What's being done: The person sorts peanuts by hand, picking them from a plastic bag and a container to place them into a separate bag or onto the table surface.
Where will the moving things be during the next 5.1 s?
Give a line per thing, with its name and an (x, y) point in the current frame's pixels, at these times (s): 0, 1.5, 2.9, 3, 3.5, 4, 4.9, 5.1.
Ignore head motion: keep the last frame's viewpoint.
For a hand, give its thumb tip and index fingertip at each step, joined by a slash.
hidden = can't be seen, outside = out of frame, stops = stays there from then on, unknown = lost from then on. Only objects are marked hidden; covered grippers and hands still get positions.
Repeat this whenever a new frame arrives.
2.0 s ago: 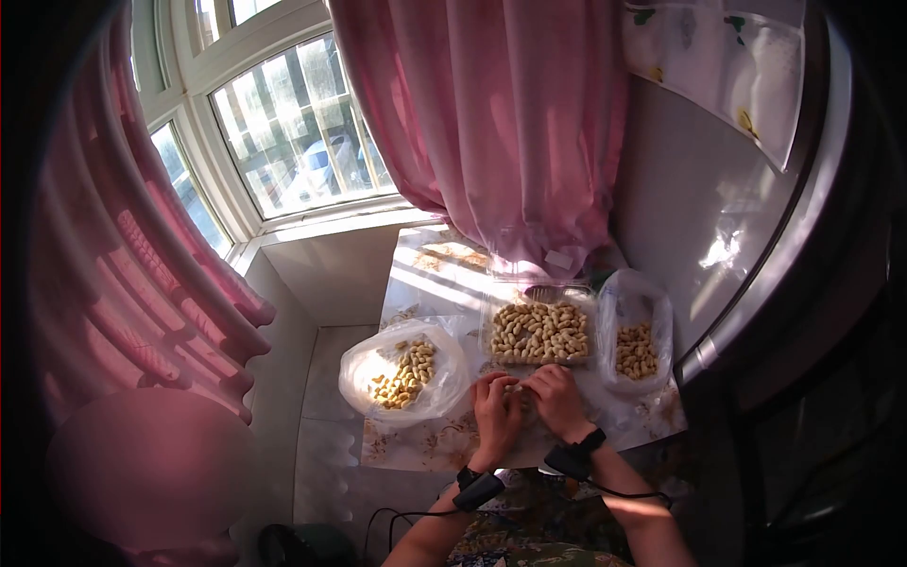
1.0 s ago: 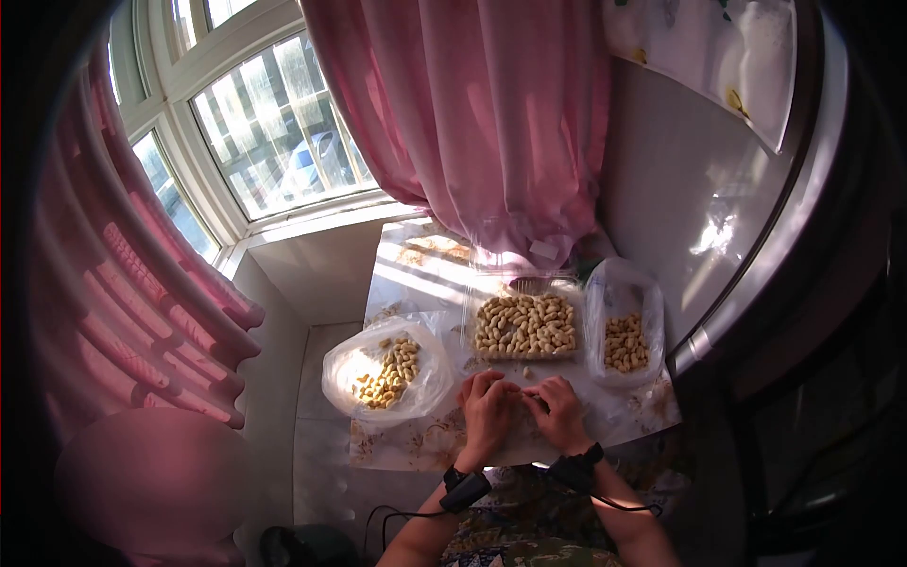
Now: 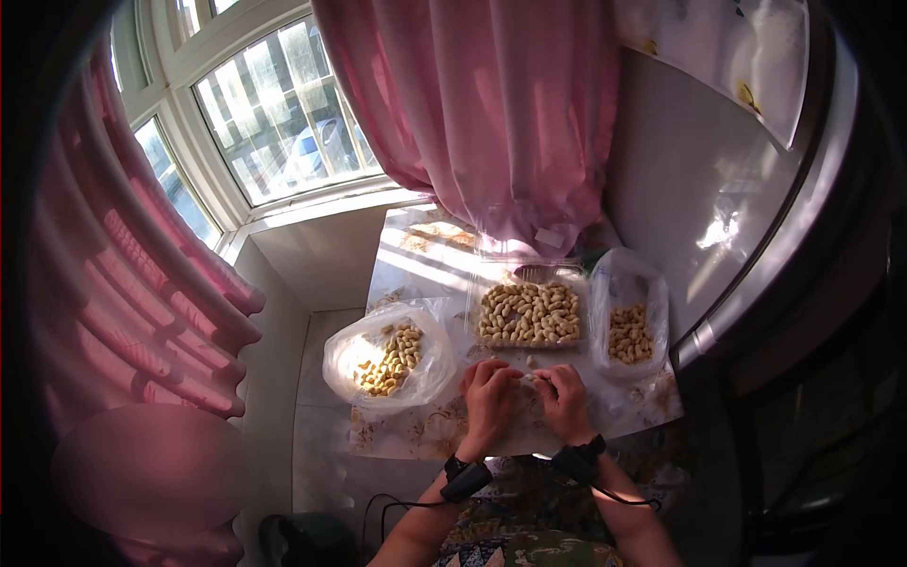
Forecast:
peanut in shell: (529, 378) (556, 371) (594, 365) (627, 354) (636, 351) (630, 325) hidden hidden
left hand: (515, 384)/(518, 375) (491, 371)/(491, 367) (497, 372)/(496, 369) stops
right hand: (535, 382)/(537, 375) (559, 377)/(560, 371) (594, 367)/(599, 367) (626, 356)/(630, 357) (634, 358)/(639, 352) (634, 341)/(628, 328) (643, 352)/(635, 349) (636, 360)/(628, 359)

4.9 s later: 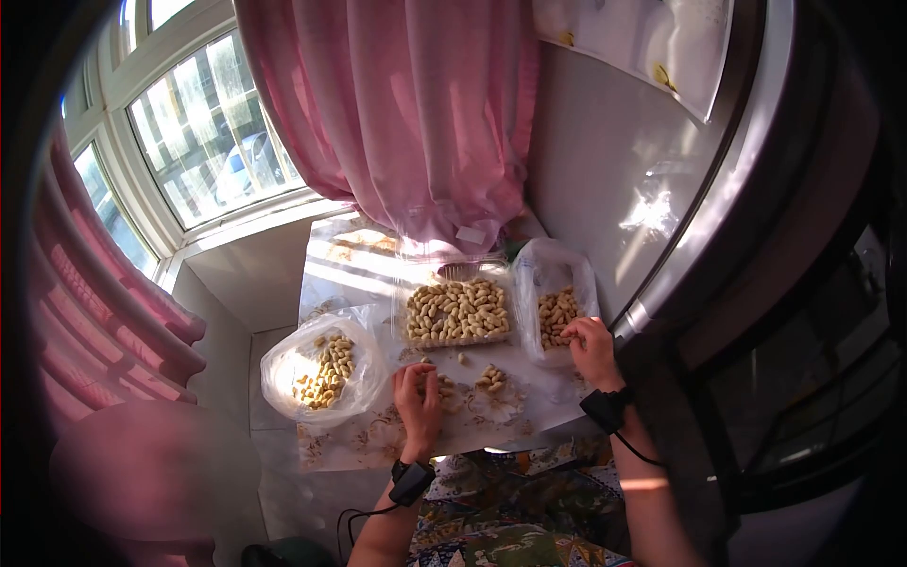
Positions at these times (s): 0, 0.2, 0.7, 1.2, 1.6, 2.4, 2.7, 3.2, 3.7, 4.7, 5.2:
peanut in shell: hidden hidden hidden hidden hidden hidden hidden (483, 375) (483, 374) (566, 330) hidden
right hand: (576, 337)/(567, 335) (569, 345)/(562, 346) (511, 365)/(503, 363) (497, 377)/(493, 364) (489, 385)/(490, 376) (483, 387)/(487, 378) (484, 385)/(487, 377) (485, 382)/(489, 375) (486, 378)/(488, 372) (565, 336)/(570, 331) (506, 372)/(509, 366)

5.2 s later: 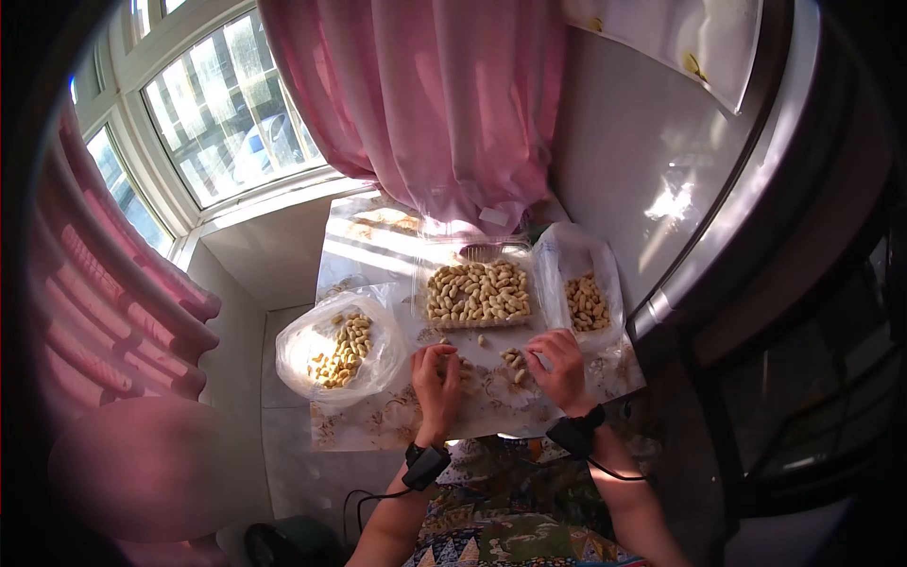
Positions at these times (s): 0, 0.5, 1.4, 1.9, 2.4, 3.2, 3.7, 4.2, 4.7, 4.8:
right hand: (527, 356)/(530, 350) (509, 363)/(514, 356) stops

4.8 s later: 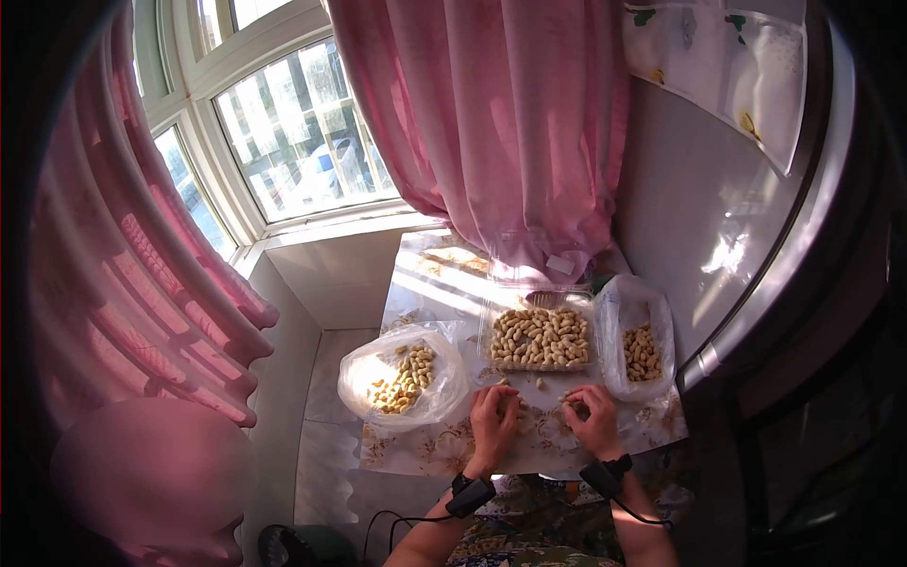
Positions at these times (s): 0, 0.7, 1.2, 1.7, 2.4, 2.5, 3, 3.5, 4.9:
peanut in shell: (539, 384) (539, 384) (539, 384) (538, 384) (547, 435) (540, 441) (548, 443) (541, 451) (623, 370)
peanut in shell: (563, 400) (572, 386) (570, 366) hidden hidden hidden hidden hidden hidden
left hand: (514, 399)/(512, 394) (514, 399)/(513, 394) (516, 399)/(515, 395) (537, 404)/(535, 388) (546, 442)/(546, 427) (538, 448)/(538, 432) (510, 441)/(506, 431) (539, 452)/(539, 445) (521, 433)/(517, 425)
right hand: (565, 409)/(572, 403) (574, 391)/(580, 390) (570, 370)/(578, 367) (570, 410)/(573, 404) (556, 448)/(555, 436) (546, 455)/(544, 445) (545, 450)/(548, 440) (549, 451)/(548, 445) (618, 380)/(621, 369)

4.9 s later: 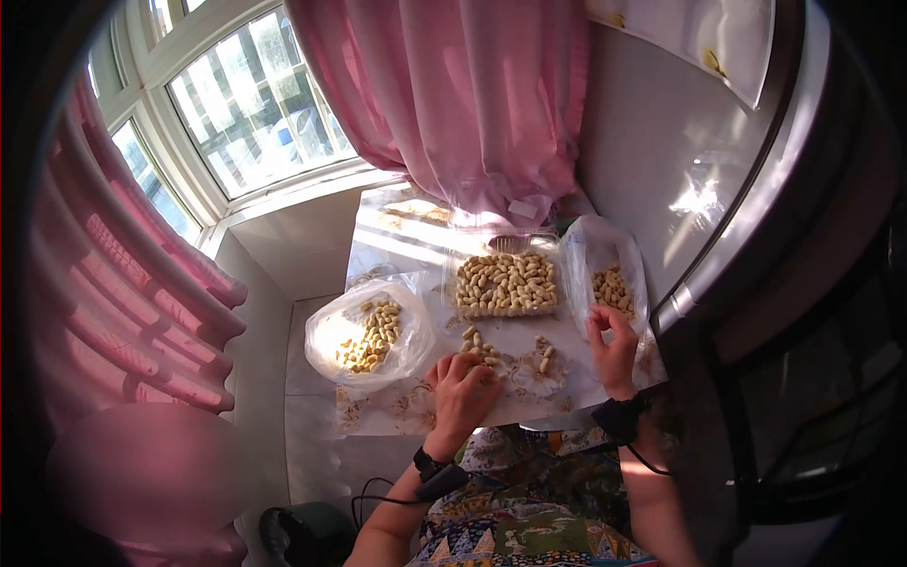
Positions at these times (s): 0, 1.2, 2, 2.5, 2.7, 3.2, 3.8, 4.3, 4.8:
peanut in shell: hidden (505, 363) (524, 339) (542, 294) (544, 283) hidden hidden hidden hidden
left hand: (493, 381)/(489, 373) (498, 365)/(497, 358) (488, 365)/(488, 356) (488, 365)/(489, 356) (488, 366)/(489, 357) (482, 363)/(487, 357) (482, 364)/(487, 357) (481, 368)/(484, 354) (495, 370)/(490, 360)
right hand: (589, 321)/(592, 310) (508, 370)/(506, 357) (524, 349)/(524, 341) (541, 301)/(545, 290) (544, 294)/(547, 282) (528, 353)/(526, 342) (529, 354)/(531, 343) (529, 353)/(531, 342) (519, 361)/(523, 352)

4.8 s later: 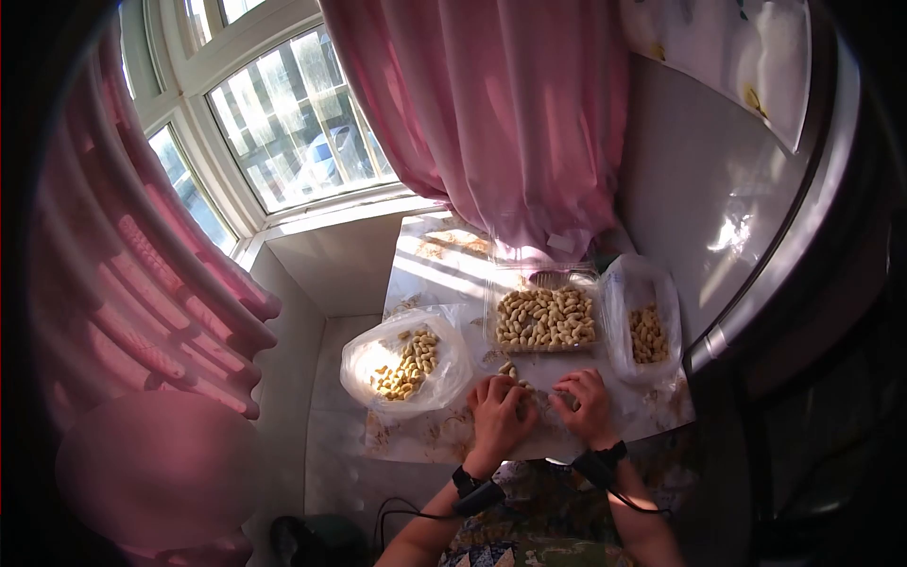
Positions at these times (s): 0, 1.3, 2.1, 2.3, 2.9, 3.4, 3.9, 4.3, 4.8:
peanut in shell: hidden hidden (540, 399) (539, 399) (544, 395) (549, 391) (553, 387) stops

